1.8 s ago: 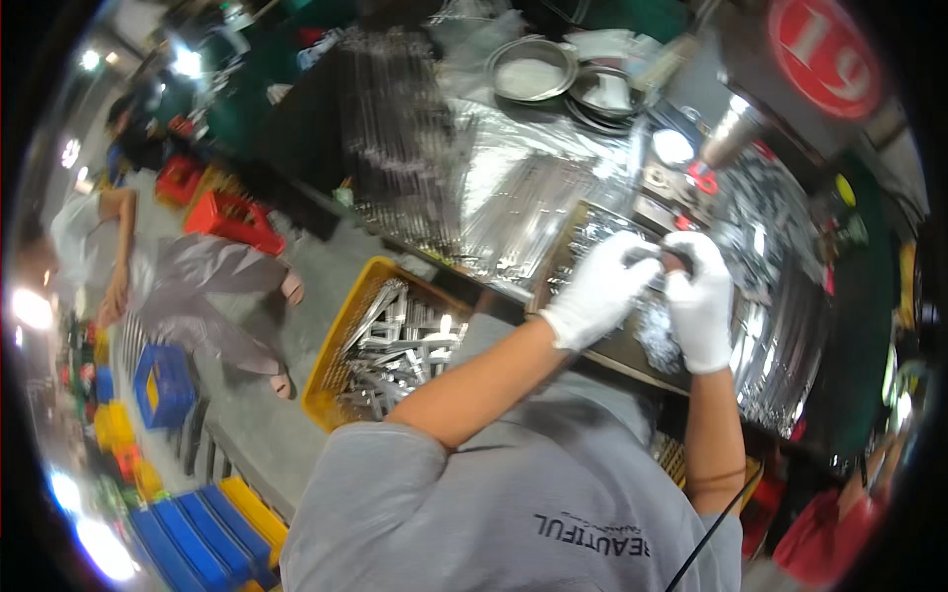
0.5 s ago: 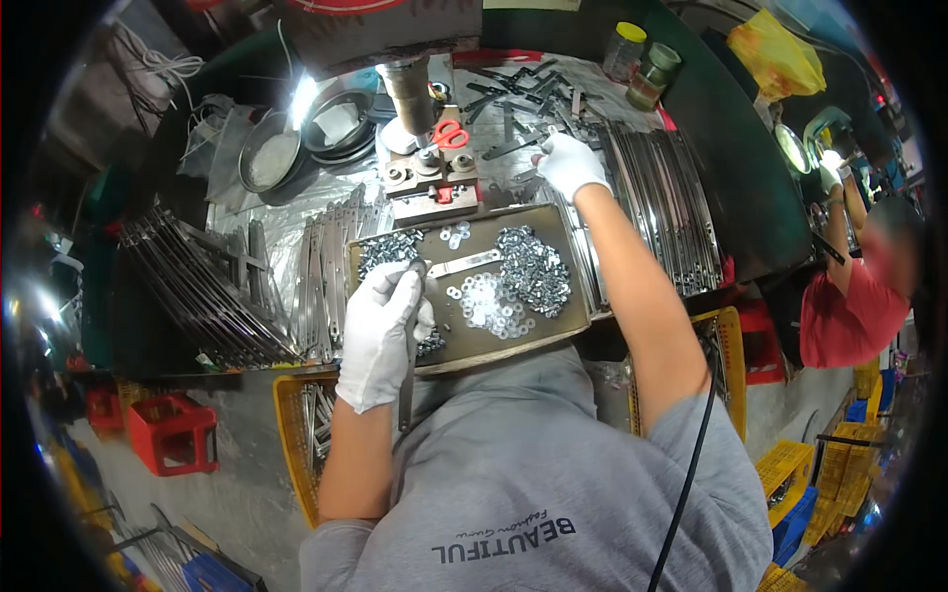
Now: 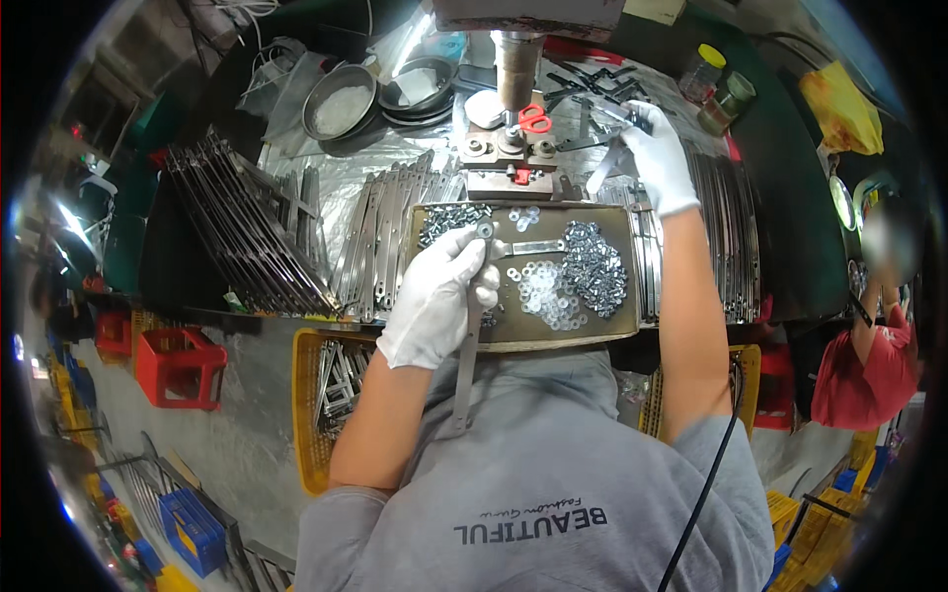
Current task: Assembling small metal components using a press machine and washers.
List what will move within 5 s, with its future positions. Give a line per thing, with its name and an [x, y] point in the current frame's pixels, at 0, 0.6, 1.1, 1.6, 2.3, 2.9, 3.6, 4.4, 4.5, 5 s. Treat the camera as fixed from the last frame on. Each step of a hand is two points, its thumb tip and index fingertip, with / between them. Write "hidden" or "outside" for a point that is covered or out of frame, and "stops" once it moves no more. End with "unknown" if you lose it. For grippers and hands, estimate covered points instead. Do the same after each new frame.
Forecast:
long flat metal strip with holes: [471, 329] [478, 314] [489, 308] [497, 226] [485, 213] [433, 222] [484, 232] [444, 228] [443, 227] [491, 224]
short hinged metal links with black slider: [610, 136] [557, 212] [563, 208] [564, 148] [564, 151] [519, 131] [578, 163] [512, 134] [511, 139] [561, 168]
left hand: [480, 242]/[494, 232] [487, 232]/[502, 226] [505, 225]/[519, 211] [521, 148]/[521, 153] [484, 216]/[492, 218] [426, 242]/[432, 229] [475, 256]/[479, 236] [444, 245]/[445, 235] [444, 247]/[445, 236] [483, 254]/[489, 252]
right hand: [619, 129]/[619, 114] [546, 211]/[555, 198] [543, 208]/[552, 189] [534, 131]/[539, 128] [539, 133]/[542, 126] [493, 285]/[485, 282] [489, 250]/[489, 231] [521, 267]/[520, 264] [522, 269]/[519, 262] [509, 257]/[496, 241]

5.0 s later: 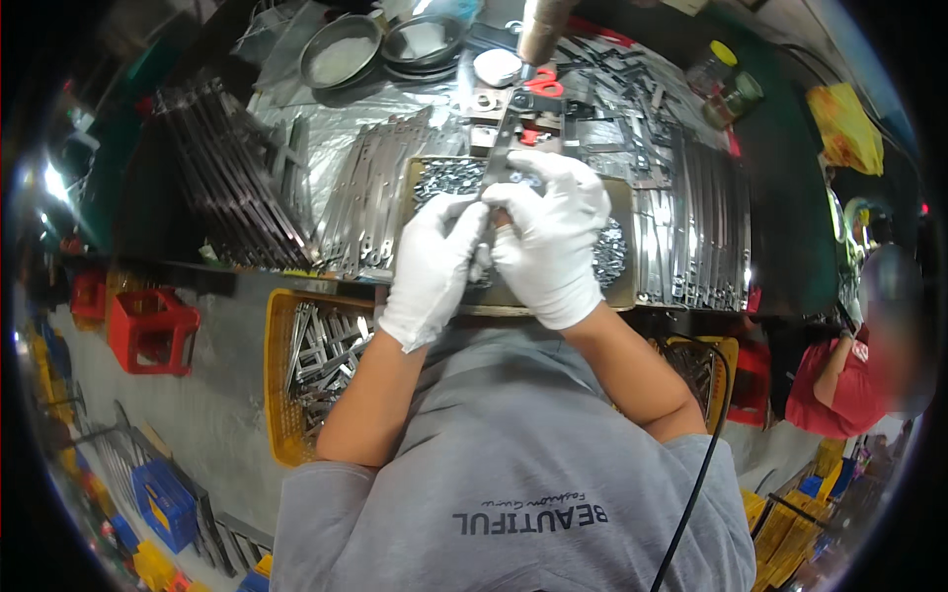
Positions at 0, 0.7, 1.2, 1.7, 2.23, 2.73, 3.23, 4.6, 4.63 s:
long flat metal strip with holes: [493, 181] [483, 188] [478, 180] [478, 193] [423, 186] [396, 194] [428, 193] [416, 195] [406, 194]
short hinged metal links with black slider: [572, 130] [570, 131] [557, 118] [567, 128] [483, 92] [436, 84] [474, 77] [442, 76] [428, 75]
flat metal link strip: hidden hidden [653, 165] [551, 219] [516, 209] [510, 200] [549, 211] [547, 202] [539, 196]
left hand: [482, 211]/[488, 210] [474, 204]/[482, 207] [471, 199]/[481, 201] [480, 214]/[488, 206] [449, 187]/[439, 194] [415, 191]/[409, 198] [450, 196]/[440, 202] [447, 195]/[447, 197] [435, 192]/[435, 194]
right hand: [510, 215]/[500, 196] [659, 239]/[661, 242] [668, 226]/[665, 189] [607, 261]/[567, 226] [551, 261]/[532, 248] [513, 254]/[509, 250] [499, 215]/[497, 213] [507, 215]/[512, 209] [518, 205]/[522, 197]

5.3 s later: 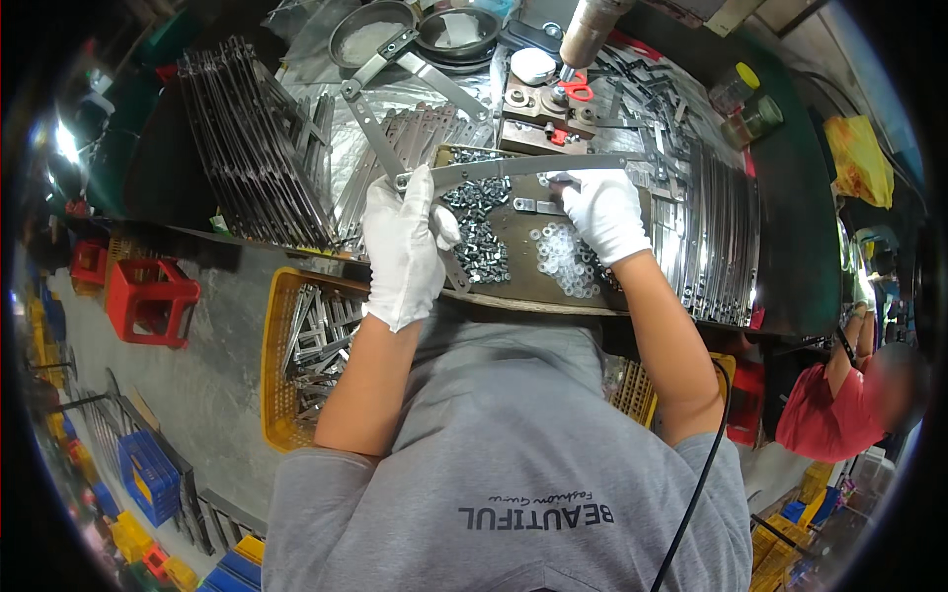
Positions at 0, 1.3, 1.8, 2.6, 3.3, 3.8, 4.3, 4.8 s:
long flat metal strip with holes: [397, 173] [452, 183] [465, 184] [516, 208] [528, 210] [556, 137] [534, 118] [531, 117]
short hinged metal links with black slider: [419, 68] [487, 75] [520, 86] [594, 159] [611, 170] [625, 105] hidden hidden
flat metal link strip: [526, 166] [524, 195] [530, 212] [593, 251] [598, 263] [606, 146] [603, 124] [602, 124]
left hand: [422, 168]/[422, 175] [484, 184]/[468, 183] [497, 190]/[482, 185] [542, 224]/[535, 219] [551, 224]/[551, 228] [576, 132]/[582, 132] [568, 91]/[564, 99] [565, 94]/[563, 104]
right hand: [563, 189]/[556, 184] [542, 205]/[540, 192] [546, 213]/[544, 197] [570, 218]/[569, 205] [581, 225]/[587, 210] [600, 128]/[602, 141] [589, 105]/[603, 125] [588, 103]/[599, 122]

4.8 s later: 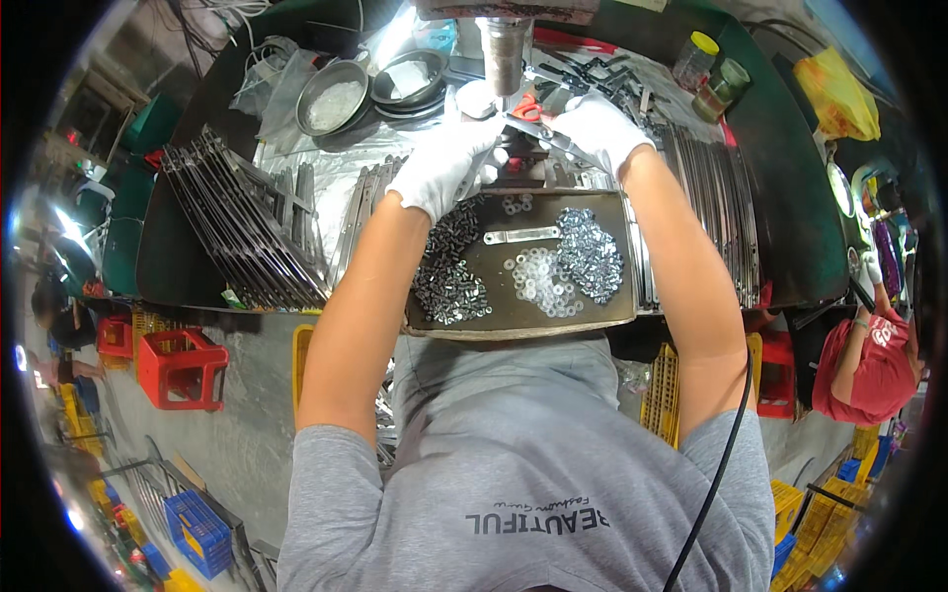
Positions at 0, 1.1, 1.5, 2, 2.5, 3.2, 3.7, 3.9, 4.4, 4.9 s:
long flat metal strip with holes: [480, 152] [478, 144] [442, 138] [452, 133] [534, 168] [409, 187] [341, 228] [328, 229] [304, 239] [306, 237]
short hinged metal links with black slider: hidden hidden hidden hidden [638, 149] [524, 159] [425, 170] [410, 173] [382, 170] [387, 178]
flat metal link strip: [554, 139] [552, 136] [524, 126] [532, 124] [595, 251] [507, 278] [454, 289] [437, 293] [426, 300] [416, 302]
long metal channel track: hidden hidden hidden hidden hidden [718, 168] [563, 194] [543, 186] [532, 189] [513, 203]
left hand: [506, 122]/[508, 131] [497, 119]/[497, 128] [462, 118]/[464, 124] [463, 122]/[462, 126] [584, 161]/[592, 168] [442, 151]/[487, 166] [396, 201]/[404, 171] [379, 204]/[385, 174] [351, 210]/[360, 184] [347, 224]/[349, 195]
right hand: [539, 120]/[555, 136] [536, 119]/[541, 135] [505, 114]/[505, 119] [511, 110]/[513, 118] [610, 202]/[605, 193] [716, 229]/[720, 209] [667, 271]/[648, 236] [656, 259]/[633, 225] [646, 267]/[627, 232] [638, 277]/[622, 241]

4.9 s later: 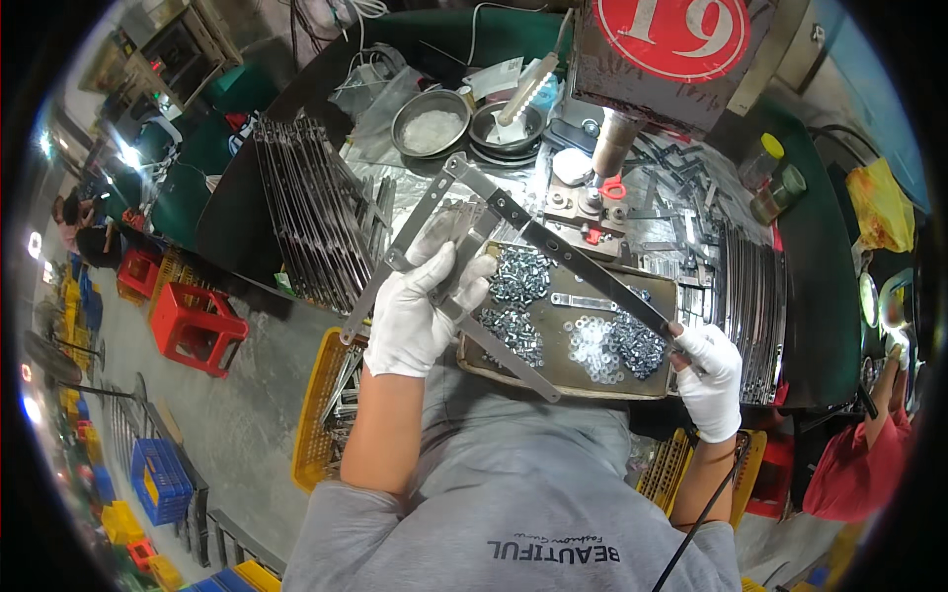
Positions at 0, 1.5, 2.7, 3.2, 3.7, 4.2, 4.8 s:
long flat metal strip with holes: [397, 252] [387, 262] [378, 266] [377, 262] [434, 320] [431, 295] [541, 444]
short hinged metal links with black slider: [487, 221] [476, 225] [465, 230] [473, 235] [512, 242] [475, 206] [482, 287]
flat metal link strip: [486, 339] [484, 347] [476, 353] [460, 352] [533, 369] [554, 293] [606, 381]
long metal channel track: [592, 272] [576, 274] [567, 277] [572, 282] [527, 219] [450, 177] [635, 294]
left hand: [442, 252]/[447, 225] [430, 258]/[439, 234] [424, 260]/[428, 235] [428, 260]/[434, 239] [503, 298]/[511, 271] [514, 294]/[540, 284] [604, 318]/[614, 289]
right hand: [677, 358]/[673, 325] [664, 361]/[660, 331] [656, 366]/[652, 335] [668, 364]/[659, 332] [636, 305]/[657, 272] [654, 277]/[639, 272] [684, 284]/[674, 287]

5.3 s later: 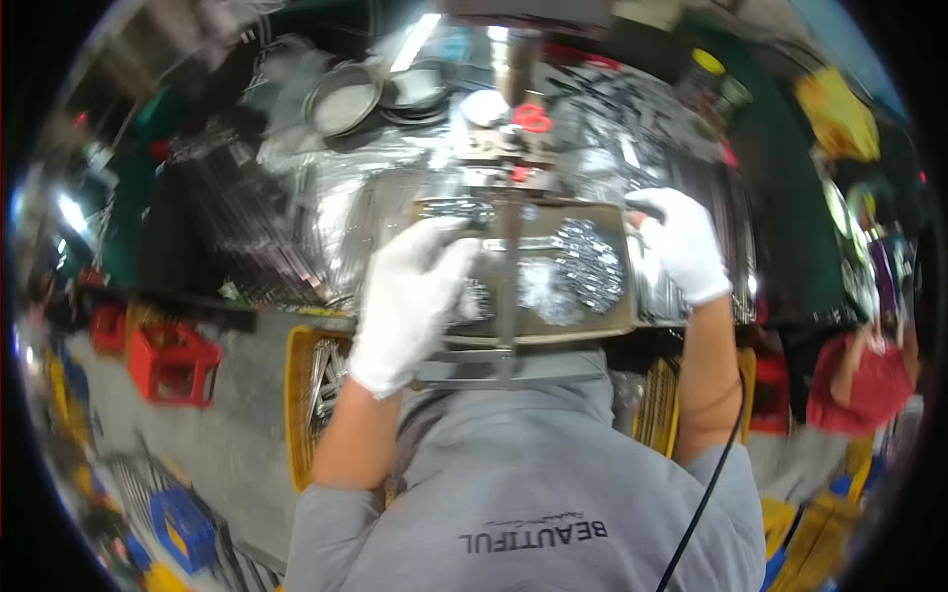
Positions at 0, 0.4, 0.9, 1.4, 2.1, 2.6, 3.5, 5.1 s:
long flat metal strip with holes: [496, 383] [533, 385] [528, 384] [533, 385] [520, 383] [534, 388] [512, 380] [329, 199]
short hinged metal links with black slider: [428, 321] [445, 374] [438, 377] hidden hidden hidden hidden [289, 181]
flat metal link strip: [508, 289] [534, 292] [531, 292] [546, 294] [539, 298] [538, 303] [527, 284] [378, 229]
long metal channel track: [526, 244] [488, 255] [485, 257] [504, 261] [500, 259] [505, 260] [497, 245] [264, 171]
left hand: [479, 243]/[484, 227] [504, 243]/[507, 237] [502, 245]/[505, 239] [518, 254]/[521, 247] [514, 257]/[515, 254] [525, 256]/[523, 240] [509, 257]/[499, 228] [283, 203]/[275, 201]
right hand: [636, 219]/[633, 201] [615, 238]/[611, 230] [612, 234]/[611, 223] [572, 226]/[566, 215] [571, 228]/[546, 218] [546, 235]/[537, 222] [547, 188]/[546, 200] [520, 208]/[516, 198]

